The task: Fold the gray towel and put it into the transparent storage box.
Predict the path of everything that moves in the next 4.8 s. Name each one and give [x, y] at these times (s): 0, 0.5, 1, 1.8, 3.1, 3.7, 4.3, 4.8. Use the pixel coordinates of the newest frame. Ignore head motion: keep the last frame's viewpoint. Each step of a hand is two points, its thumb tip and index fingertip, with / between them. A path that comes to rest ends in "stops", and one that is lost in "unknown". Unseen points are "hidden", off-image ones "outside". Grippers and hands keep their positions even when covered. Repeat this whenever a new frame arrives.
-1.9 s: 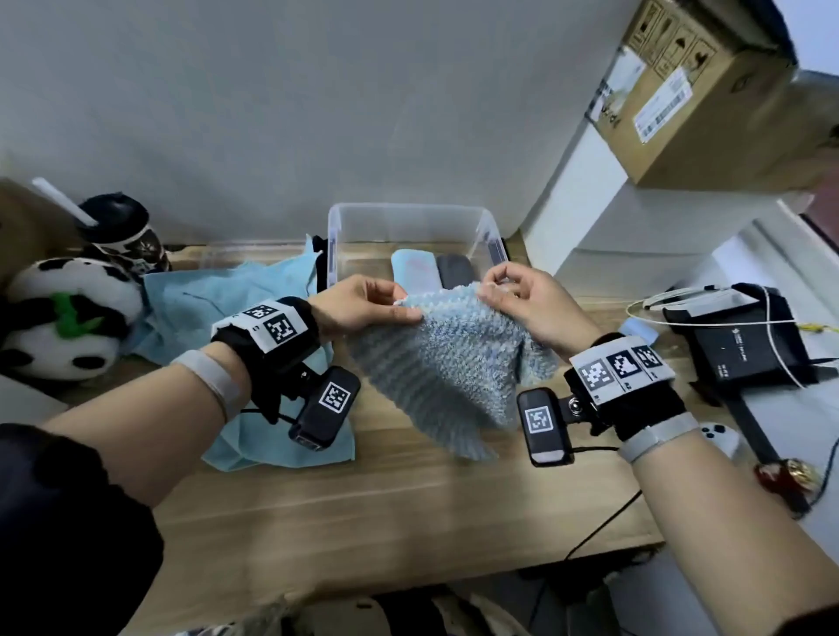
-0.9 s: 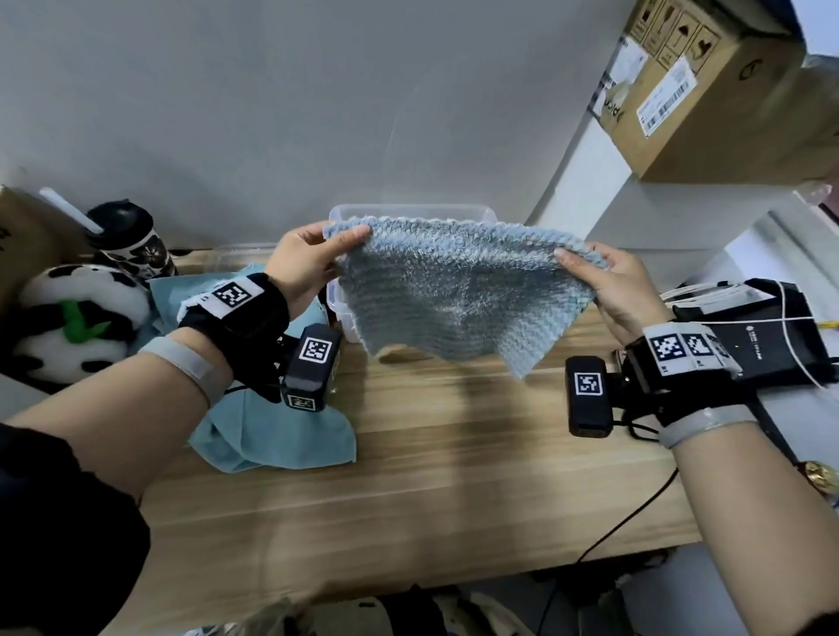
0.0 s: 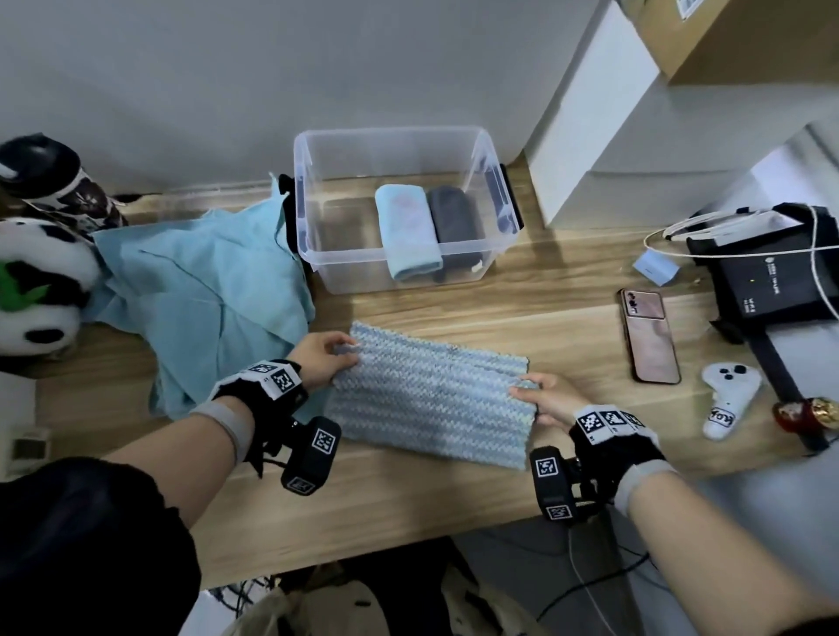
gray-blue zigzag knit towel: [433, 396] [430, 389] [431, 389] [451, 359] [473, 364] [464, 366] [462, 358] [460, 366]
left hand: [355, 356]/[356, 349] [364, 339]/[353, 316] [376, 360]/[351, 336] [375, 387]/[369, 366] [420, 380]/[406, 382] [425, 370]/[410, 376] [420, 386]/[413, 386] [443, 382]/[429, 374]
right hand: [501, 391]/[507, 380] [512, 363]/[526, 354] [470, 386]/[497, 385] [463, 375]/[482, 342] [496, 417]/[493, 425] [494, 405]/[505, 415] [471, 427]/[459, 386] [467, 388]/[470, 377]

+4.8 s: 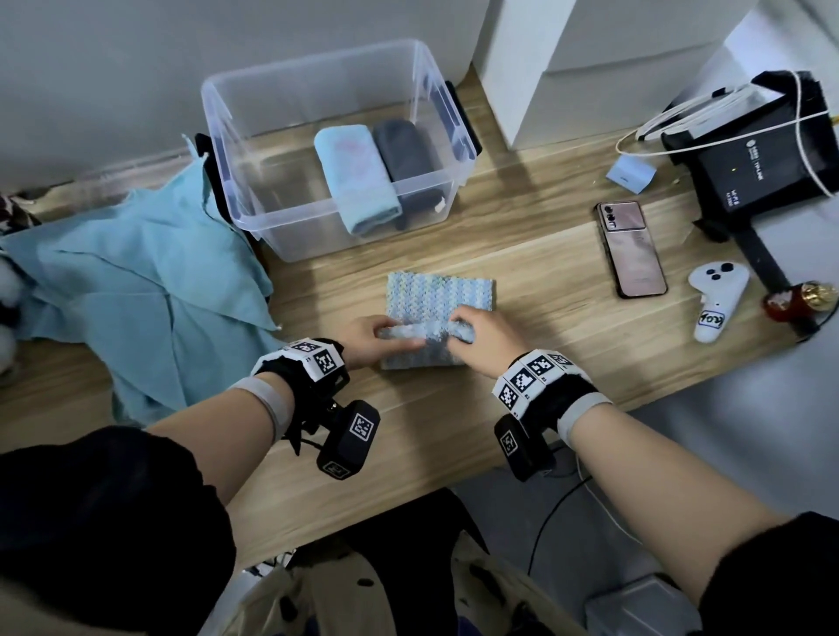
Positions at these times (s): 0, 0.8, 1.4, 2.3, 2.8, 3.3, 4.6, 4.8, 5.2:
gray-blue zigzag knit towel: [437, 315] [432, 323] [421, 308] [413, 322] [406, 213] [375, 94] [394, 133] stops
left hand: [421, 335]/[406, 328] [396, 321]/[384, 315] [354, 296]/[357, 311] [408, 329]/[400, 315] [394, 218]/[389, 194] [363, 111]/[366, 95] [365, 114]/[367, 112] [325, 152]/[337, 164] [240, 303]/[243, 310]
right hand: [447, 336]/[449, 324] [462, 324]/[476, 304] [447, 305]/[448, 295] [421, 335]/[430, 329] [420, 207]/[421, 202] [485, 104]/[471, 111] [493, 125]/[484, 111] [470, 144]/[455, 133] [319, 267]/[308, 270]

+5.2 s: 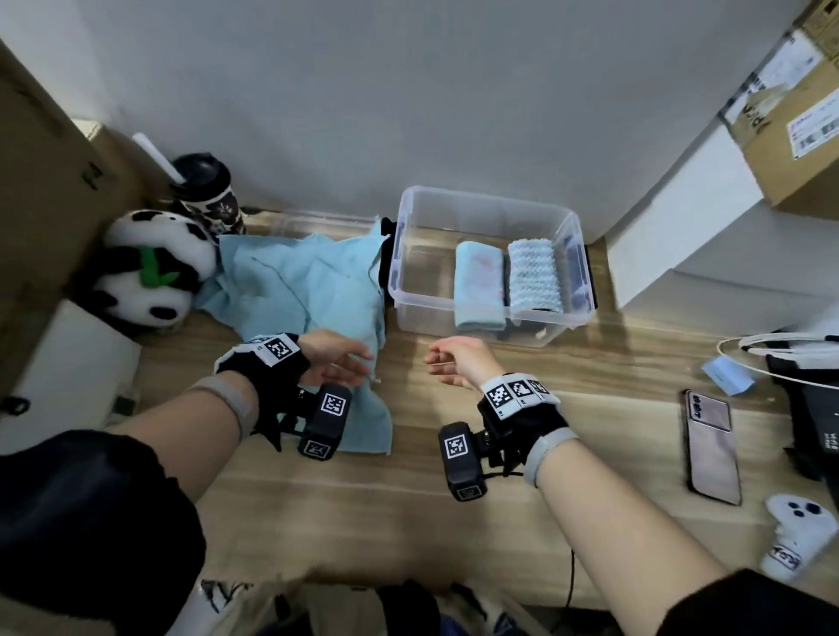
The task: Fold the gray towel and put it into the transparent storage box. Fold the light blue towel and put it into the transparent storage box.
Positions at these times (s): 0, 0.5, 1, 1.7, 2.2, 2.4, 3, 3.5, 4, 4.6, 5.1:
light blue towel: [315, 299] [315, 299] [351, 349] [530, 365] [549, 356] [547, 317] [485, 414] [470, 447] [479, 429] [477, 432] [494, 431]
left hand: [369, 352]/[370, 359] [307, 355]/[309, 361] [369, 305]/[365, 274] [438, 342]/[412, 337] [411, 293]/[411, 300] [414, 222]/[403, 237] [388, 377]/[385, 386] [380, 389]/[378, 390] [405, 340]/[401, 343] [409, 385]/[389, 376] [419, 396]/[414, 393]
right hand: [437, 349]/[430, 349] [359, 378]/[371, 379] [392, 263]/[391, 283] [710, 223]/[703, 234] [768, 275]/[746, 281] [796, 266]/[781, 252] [582, 460]/[578, 474] [583, 482]/[580, 476] [600, 425]/[604, 424] [563, 429]/[566, 427] [592, 423]/[604, 410]

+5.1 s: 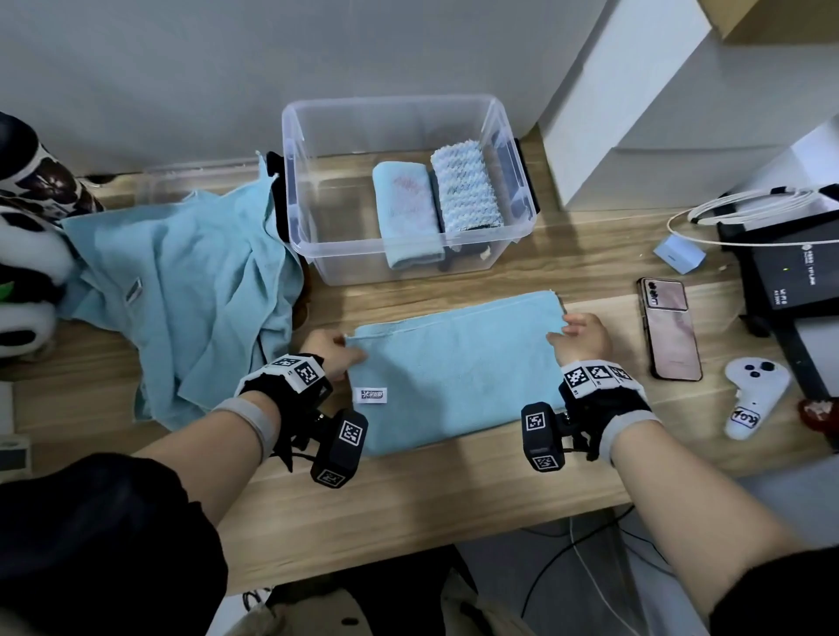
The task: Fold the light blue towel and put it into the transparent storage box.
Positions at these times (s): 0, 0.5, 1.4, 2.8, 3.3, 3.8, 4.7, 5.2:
light blue towel: [455, 370] [447, 370] [439, 365] [496, 360] [497, 392] [492, 394] [495, 379] [495, 372]
left hand: [366, 355]/[359, 353] [360, 338]/[359, 335] [362, 339]/[343, 329] [418, 314]/[427, 321] [423, 386]/[408, 395] [426, 383]/[420, 383] [429, 414]/[413, 414] [466, 400]/[455, 390]
right hand: [552, 337]/[563, 320] [462, 334]/[450, 309] [464, 307]/[478, 287] [535, 365]/[531, 371] [508, 454]/[510, 454] [516, 454]/[513, 458] [470, 477]/[475, 429] [497, 426]/[499, 425]

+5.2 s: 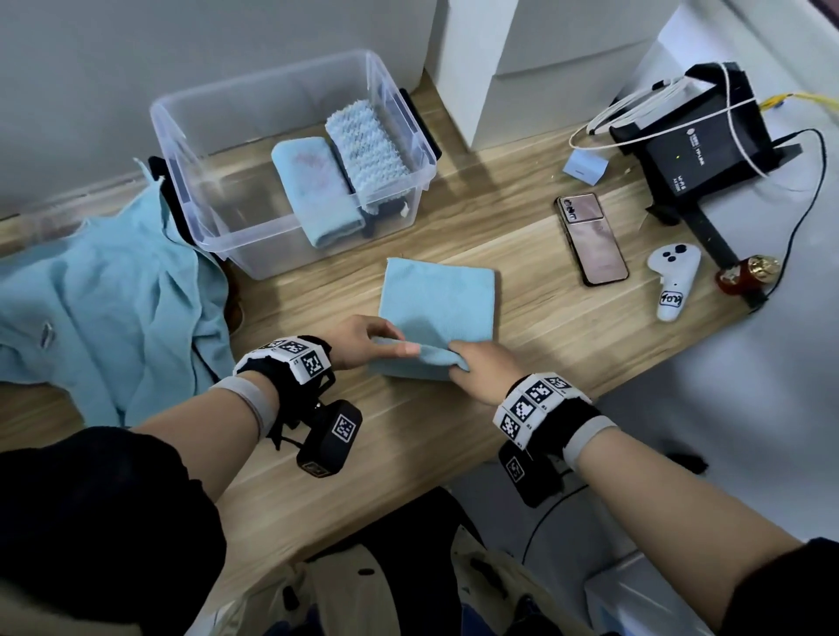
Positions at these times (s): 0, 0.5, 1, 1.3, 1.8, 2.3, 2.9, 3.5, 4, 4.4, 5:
light blue towel: [437, 317] [434, 321] [427, 324] [413, 325] [413, 326] [413, 328] [371, 312] [297, 130] [258, 196] [268, 215] [268, 215]
left hand: [414, 350]/[404, 345] [389, 331]/[385, 323] [386, 336]/[377, 335] [369, 345]/[362, 346] [347, 290]/[347, 293] [361, 324]/[363, 336] [361, 329]/[354, 300] [166, 194]/[170, 175] [188, 196]/[182, 190] [187, 194]/[181, 190] [146, 286]/[148, 276]
right hand: [452, 368]/[454, 366] [469, 349]/[476, 341] [469, 332]/[484, 320] [455, 368]/[436, 329] [432, 331]/[439, 318] [425, 335]/[452, 320] [365, 308]/[385, 309] [299, 127]/[294, 108] [270, 184]/[266, 176] [260, 181]/[272, 186] [244, 180]/[231, 193]

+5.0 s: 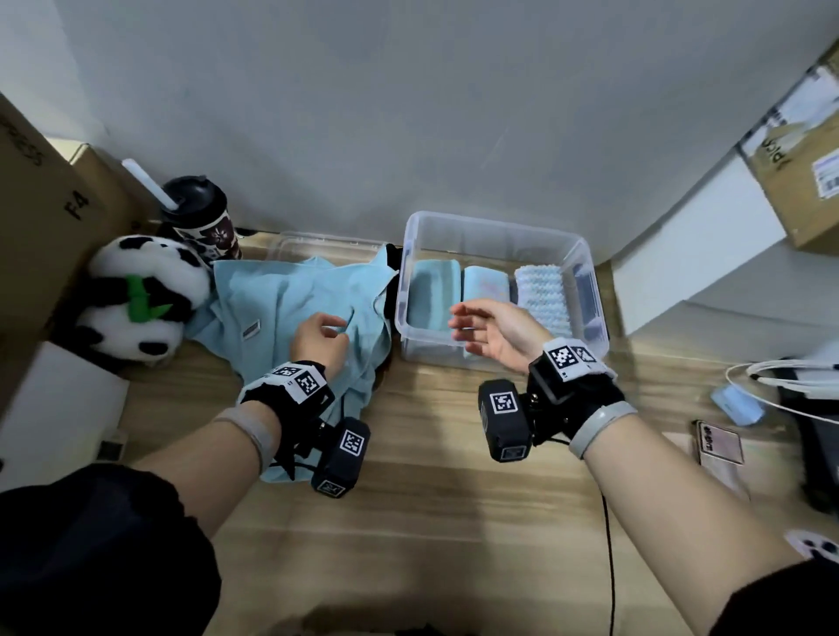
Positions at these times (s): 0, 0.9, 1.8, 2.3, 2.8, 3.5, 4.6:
light blue towel: [295, 308] [313, 325] [379, 290] [471, 364] [493, 358] [471, 426] [466, 476]
left hand: [342, 333]/[346, 325] [324, 382]/[324, 391] [405, 203]/[388, 221] [419, 350]/[403, 352] [388, 259]/[392, 294] [372, 414]/[374, 424] [382, 422]/[383, 410]
right hand: [465, 303]/[454, 310] [404, 399]/[394, 405] [427, 297]/[421, 304] [637, 313]/[635, 305] [686, 360]/[685, 364] [600, 473]/[598, 460] [593, 467]/[597, 485]

